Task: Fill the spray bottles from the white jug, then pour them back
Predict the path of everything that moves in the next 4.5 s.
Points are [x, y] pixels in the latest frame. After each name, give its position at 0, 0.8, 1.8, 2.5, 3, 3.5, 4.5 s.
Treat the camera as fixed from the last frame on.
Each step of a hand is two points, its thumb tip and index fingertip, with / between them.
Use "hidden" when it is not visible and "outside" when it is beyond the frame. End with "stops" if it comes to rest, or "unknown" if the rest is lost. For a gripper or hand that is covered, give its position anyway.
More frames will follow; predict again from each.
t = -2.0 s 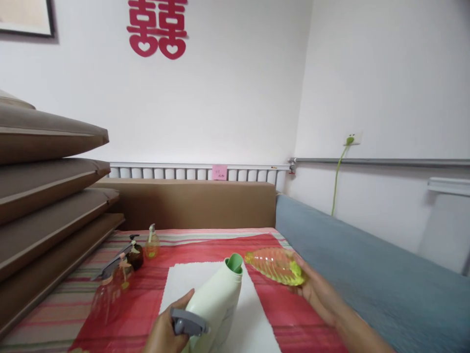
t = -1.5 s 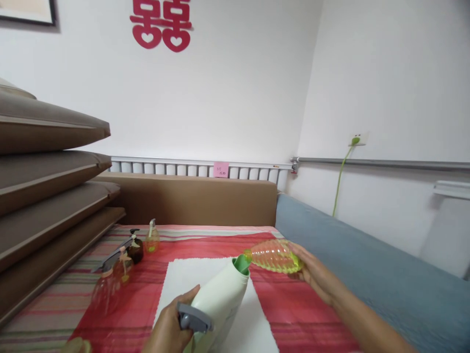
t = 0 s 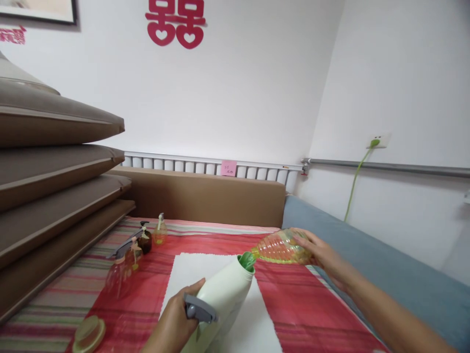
white jug with green spout: [222, 306] [222, 307] [218, 303] [212, 253] [215, 251] stops
yellow ribbed spray bottle: [283, 248] [274, 241] [295, 266] [286, 276] hidden hidden [226, 308]
grey trigger spray head: [200, 309] [199, 311] [188, 306] [194, 251] [199, 258] [170, 253] [205, 268]
left hand: [191, 318]/[206, 281] [190, 320]/[204, 283] [185, 318]/[194, 281] [201, 252]/[194, 237] [205, 260]/[203, 245] [182, 249]/[178, 239] [215, 267]/[220, 273]
right hand: [292, 234]/[289, 231] [273, 234]/[271, 215] [312, 266]/[298, 258] [298, 275]/[286, 267] unknown

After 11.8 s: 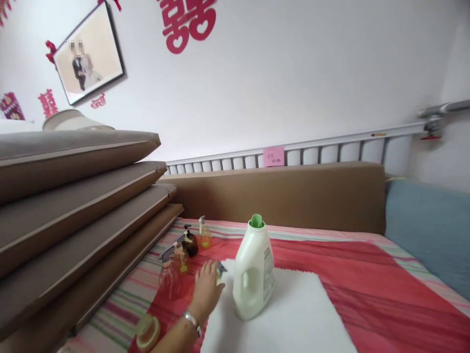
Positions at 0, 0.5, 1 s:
yellow ribbed spray bottle: [217, 277] [196, 298] [196, 298]
grey trigger spray head: [221, 269] [207, 278] [207, 278]
left hand: [218, 287]/[216, 266] outside [171, 317]/outside

